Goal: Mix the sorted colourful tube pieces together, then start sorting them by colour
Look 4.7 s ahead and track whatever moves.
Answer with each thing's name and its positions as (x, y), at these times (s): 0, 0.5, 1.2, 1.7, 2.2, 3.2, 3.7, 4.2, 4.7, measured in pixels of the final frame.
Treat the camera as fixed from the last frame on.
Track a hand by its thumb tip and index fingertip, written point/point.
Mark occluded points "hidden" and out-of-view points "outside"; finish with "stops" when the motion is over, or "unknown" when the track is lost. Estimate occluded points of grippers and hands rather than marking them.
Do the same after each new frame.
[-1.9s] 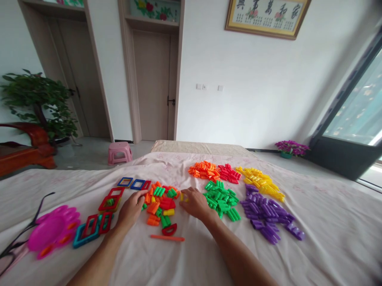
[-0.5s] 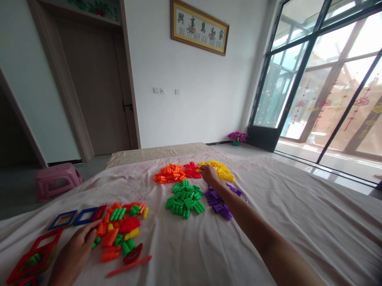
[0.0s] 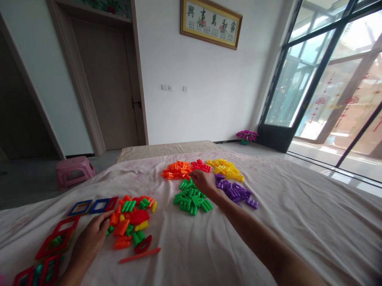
yellow tube piece: (154, 207) (152, 208) (180, 184) (222, 164) hidden hidden hidden hidden hidden
yellow tube piece: (141, 226) (141, 226) (141, 226) (141, 226) (141, 226) (148, 218) (152, 218) (153, 219) (164, 199)
right hand: (194, 179)/(188, 176) (154, 213)/(153, 209) (181, 186)/(180, 186) (223, 166)/(221, 161) (163, 204)/(155, 204) (152, 219)/(148, 217) (152, 222)/(150, 216) (154, 225)/(151, 217) (165, 202)/(161, 194)

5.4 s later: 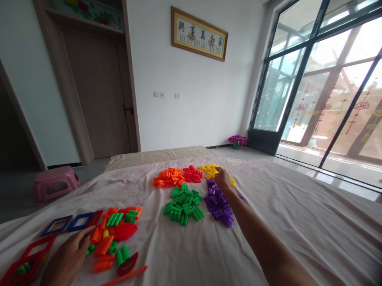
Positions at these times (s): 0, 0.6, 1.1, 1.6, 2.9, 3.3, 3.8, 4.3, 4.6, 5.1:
green tube piece: (131, 216) (131, 216) (131, 216) (129, 214) (146, 219) (145, 222) (178, 193) hidden hidden hidden
right hand: (217, 175)/(214, 168) (145, 234)/(135, 228) (144, 236)/(134, 232) (132, 219)/(131, 212) (163, 206)/(156, 201) (147, 228)/(144, 223) (177, 193)/(175, 188) (185, 191)/(180, 188) (154, 212)/(146, 210) (111, 221)/(114, 213)

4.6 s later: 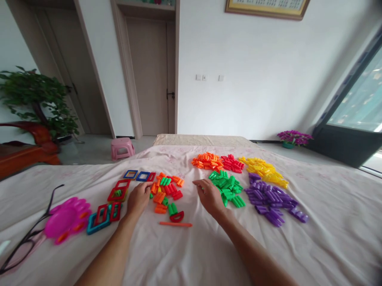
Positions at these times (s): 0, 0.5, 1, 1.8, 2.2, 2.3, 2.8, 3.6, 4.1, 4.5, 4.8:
green tube piece: (165, 182) (164, 181) (187, 176) (215, 174) hidden hidden hidden hidden hidden hidden hidden
green tube piece: (173, 209) (173, 209) (173, 209) (173, 209) (172, 212) (171, 207) (204, 174) hidden hidden hidden hidden
red tube piece: (171, 189) (171, 189) (171, 189) (171, 189) (171, 189) (171, 189) (171, 189) (172, 194) (176, 193) (217, 164) (238, 161)
right hand: (199, 187)/(192, 183) (165, 184)/(166, 178) (189, 178)/(185, 174) (212, 173)/(210, 170) (172, 206)/(178, 203) (169, 212)/(174, 205) (203, 177)/(202, 176) (175, 200)/(170, 190) (178, 196)/(175, 190) (216, 167)/(215, 162) (238, 163)/(238, 157)

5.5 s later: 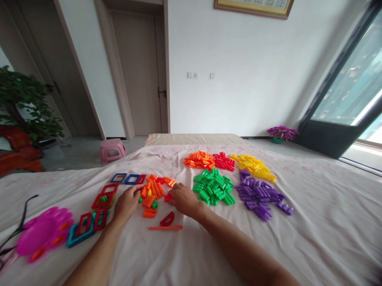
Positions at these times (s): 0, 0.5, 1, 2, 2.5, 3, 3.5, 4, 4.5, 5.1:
red tube piece: (168, 198) (198, 170) (227, 162) hidden hidden hidden hidden hidden hidden hidden
orange tube piece: (171, 183) (171, 183) (171, 183) (174, 189) (196, 166) hidden hidden hidden hidden hidden
right hand: (170, 202)/(171, 198) (199, 175)/(198, 173) (225, 166)/(224, 160) (176, 193)/(174, 189) (197, 173)/(195, 164) (173, 192)/(168, 192) (157, 206)/(161, 203) (165, 204)/(163, 202) (206, 176)/(205, 176) (175, 193)/(173, 191)

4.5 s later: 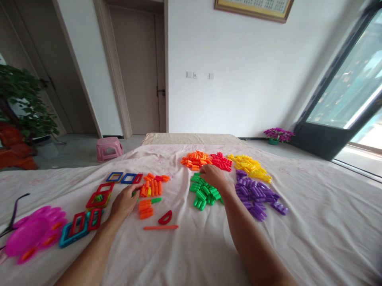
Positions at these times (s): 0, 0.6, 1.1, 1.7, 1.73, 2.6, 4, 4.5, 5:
green tube piece: (156, 200) (156, 200) (156, 201) (201, 174) (202, 175) hidden hidden hidden hidden
yellow tube piece: (149, 191) (149, 191) (149, 191) (149, 191) (149, 191) (149, 193) (161, 197) (216, 169) hidden
green tube piece: (134, 193) (134, 193) (134, 193) (134, 193) (134, 193) (134, 193) (134, 193) (134, 193) (143, 198)
right hand: (203, 175)/(202, 176) (172, 192)/(170, 191) (161, 202)/(162, 199) (204, 178)/(203, 179) (206, 177)/(205, 179) (157, 203)/(149, 191) (165, 197)/(163, 197) (218, 172)/(215, 172) (232, 167)/(227, 164)

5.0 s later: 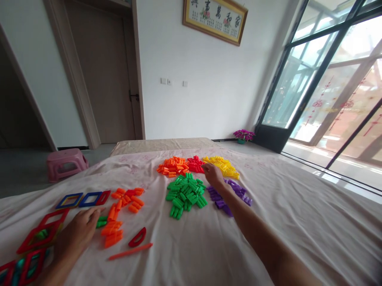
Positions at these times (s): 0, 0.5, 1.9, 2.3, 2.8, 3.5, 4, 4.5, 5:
green tube piece: (102, 222) (97, 222) (176, 182) hidden hidden hidden hidden hidden hidden
orange tube piece: (135, 205) (135, 205) (135, 205) (135, 205) (135, 202) (128, 208) (151, 188) (177, 161) hidden
left hand: (99, 210)/(103, 211) (103, 225)/(109, 212) (100, 205)/(104, 207) (105, 207)/(108, 207) (108, 208)/(110, 209) (115, 210)/(117, 208) (115, 209)/(119, 206) (100, 202)/(104, 200) (102, 203)/(106, 202)
right hand: (205, 169)/(201, 167) (150, 214)/(141, 217) (177, 181)/(176, 184) (166, 191)/(163, 194) (134, 206)/(141, 203) (132, 209)/(127, 207) (152, 187)/(149, 186) (176, 163)/(173, 164) (143, 203)/(141, 200)

